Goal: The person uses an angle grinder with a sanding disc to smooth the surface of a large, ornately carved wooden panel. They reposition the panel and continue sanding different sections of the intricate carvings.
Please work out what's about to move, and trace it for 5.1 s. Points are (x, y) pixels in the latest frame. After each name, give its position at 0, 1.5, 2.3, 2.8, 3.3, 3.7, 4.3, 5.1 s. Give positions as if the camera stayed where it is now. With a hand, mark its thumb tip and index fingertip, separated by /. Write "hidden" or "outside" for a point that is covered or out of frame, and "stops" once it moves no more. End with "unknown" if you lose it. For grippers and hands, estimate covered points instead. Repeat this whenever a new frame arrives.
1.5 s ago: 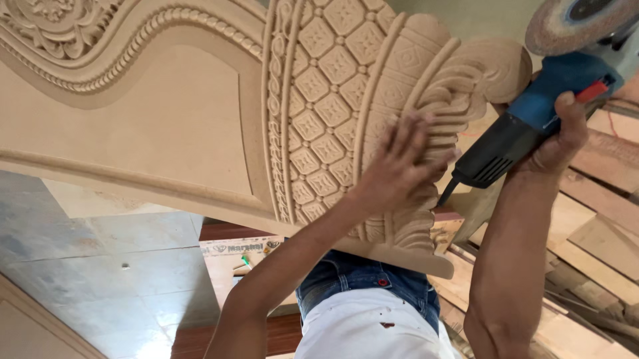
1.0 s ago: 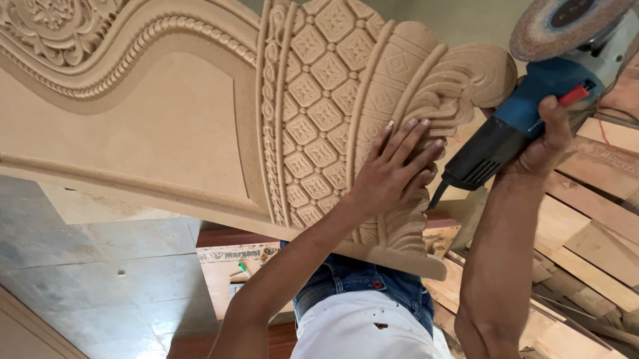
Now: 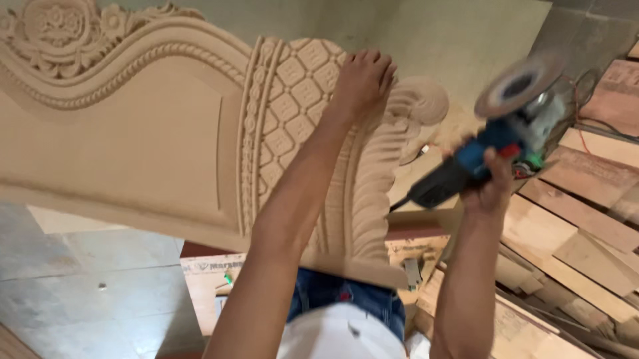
carved wooden headboard panel: (170, 140) (199, 164) (194, 173) (190, 169) (192, 168) (194, 168) (198, 168) (199, 171)
blue angle grinder with sanding disc: (484, 150) (480, 224) (457, 238) (452, 238) (447, 240) (446, 242) (488, 213) (478, 206)
left hand: (394, 72)/(389, 67) (405, 81)/(399, 81) (401, 85)/(396, 84) (397, 88)/(393, 87) stops
right hand: (489, 150)/(487, 128) (474, 238)/(464, 221) (448, 251)/(444, 236) (449, 247)/(442, 232) (442, 249)/(438, 236) (439, 254)/(436, 239) (501, 219)/(475, 204) (450, 217)/(472, 204)

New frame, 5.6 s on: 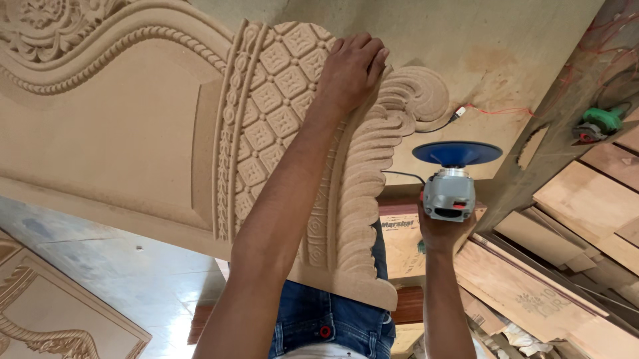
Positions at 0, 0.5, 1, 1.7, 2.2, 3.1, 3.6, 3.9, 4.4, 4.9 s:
carved wooden headboard panel: (153, 133) (149, 131) (148, 135) (151, 140) (152, 134) (212, 119) (229, 118) (197, 119) (141, 124) (141, 131)
blue angle grinder with sanding disc: (450, 189) (431, 184) (430, 182) (432, 181) (437, 181) (458, 209) (463, 223) (462, 221) (466, 213) (475, 204)
left hand: (385, 52)/(379, 54) (381, 50)/(375, 51) (381, 51)/(375, 52) (380, 51)/(374, 52) (384, 52)/(379, 53) (395, 61)/(390, 60) (398, 62)/(394, 61) (395, 57)/(389, 55) (388, 53)/(381, 49) (390, 49)/(382, 43)
right hand: (418, 199)/(452, 179) (404, 185)/(440, 175) (404, 185)/(440, 174) (406, 187)/(438, 176) (411, 187)/(446, 178) (468, 210)/(454, 207) (455, 243)/(459, 216) (459, 237)/(457, 217) (461, 225)/(462, 209) (469, 218)/(474, 204)

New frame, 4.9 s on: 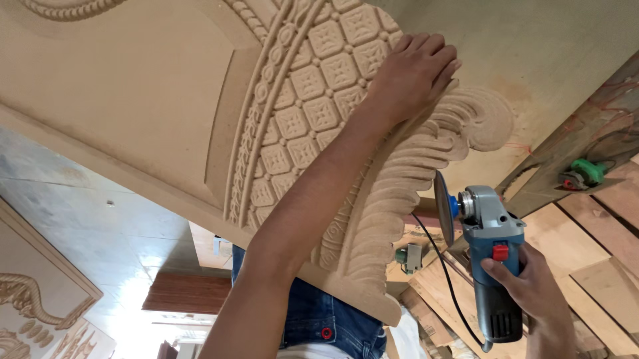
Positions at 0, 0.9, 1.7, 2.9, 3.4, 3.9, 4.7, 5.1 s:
carved wooden headboard panel: (170, 85) (194, 89) (219, 90) (237, 84) (266, 116) (304, 134) (281, 142) (249, 128)
blue angle grinder with sanding disc: (491, 249) (481, 256) (459, 253) (457, 268) (458, 242) (457, 229) (446, 224) (460, 230)
left hand: (457, 69)/(447, 61) (453, 70)/(449, 64) (459, 79)/(451, 79) (453, 85)/(448, 83) (457, 85)/(450, 81) (465, 82)/(457, 80) (463, 66)/(452, 63) (438, 55)/(427, 51)
right hand: (485, 262)/(489, 249) (472, 266)/(472, 252) (451, 262)/(453, 250) (445, 279)/(449, 265) (454, 253)/(449, 235) (456, 237)/(447, 223) (444, 234)/(437, 218) (477, 232)/(450, 221)

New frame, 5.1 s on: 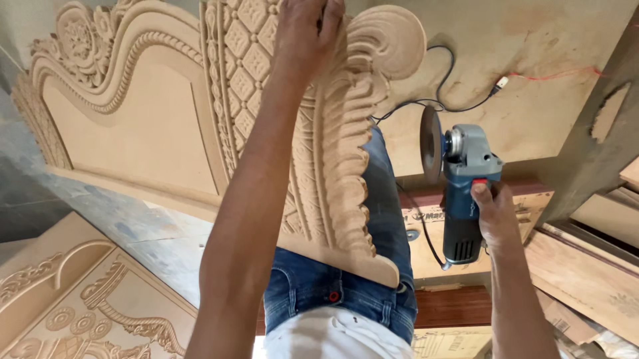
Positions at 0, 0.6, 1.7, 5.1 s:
carved wooden headboard panel: (165, 128) (175, 139) (177, 131) hidden
blue angle grinder with sanding disc: (466, 187) (449, 185) (428, 216) (485, 146)
right hand: (475, 185)/(463, 179) (436, 205)/(448, 175) (418, 233)/(423, 211) (469, 172)/(464, 135)

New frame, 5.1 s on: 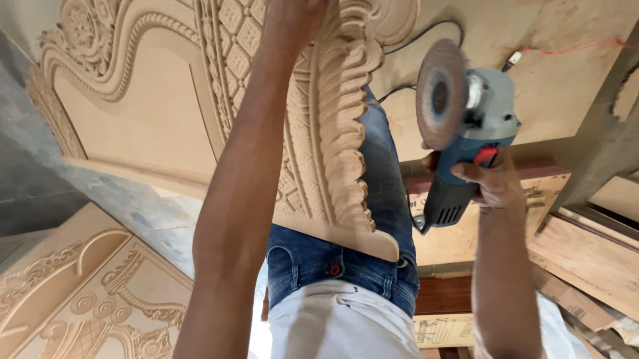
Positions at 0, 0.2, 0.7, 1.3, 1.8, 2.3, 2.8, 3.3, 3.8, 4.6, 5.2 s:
carved wooden headboard panel: hidden (170, 109) (173, 108) (153, 138) (118, 150) (116, 162) (154, 122) (204, 111) (186, 148) stops
blue angle grinder with sanding disc: (467, 145) (463, 132) (404, 42) (358, 22) (282, 16) (446, 96) (607, 206) (594, 198) (520, 211) outside (482, 256)
right hand: (451, 173)/(446, 134) (447, 153)/(456, 107) (415, 63)/(411, 27) (372, 31)/(375, 5) (308, 17)/outside (445, 107)/(466, 85) (591, 230)/(633, 212) (578, 217)/(607, 204) (505, 229)/(524, 217) outside (462, 263)/(480, 256)

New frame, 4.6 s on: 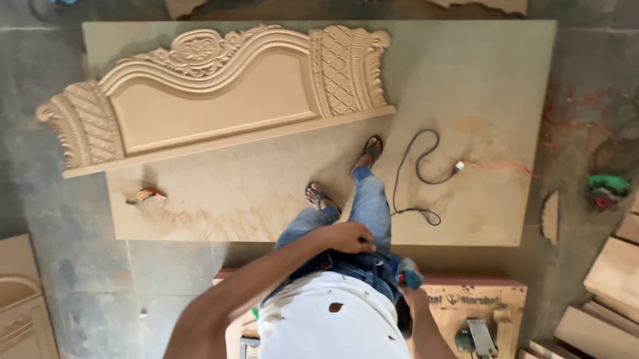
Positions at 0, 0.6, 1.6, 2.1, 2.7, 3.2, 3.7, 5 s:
carved wooden headboard panel: (215, 105) (215, 105) (215, 105) (215, 105) (187, 36) (173, 41) (175, 32) (226, 53)
blue angle grinder with sanding disc: (407, 282) (412, 194) (394, 92) (388, 78) stops
left hand: (371, 244)/(370, 244) (292, 244)/(287, 255) (296, 73)/(297, 72) (270, 69)/(261, 62) (277, 65)/(258, 52) (279, 62)/(258, 52) (281, 68)/(260, 56) (271, 28)/(261, 20)
right hand: (391, 280)/(406, 288) (399, 203)/(412, 202) (393, 96)/(414, 93) (317, 29)/(328, 5) outside outside outside outside

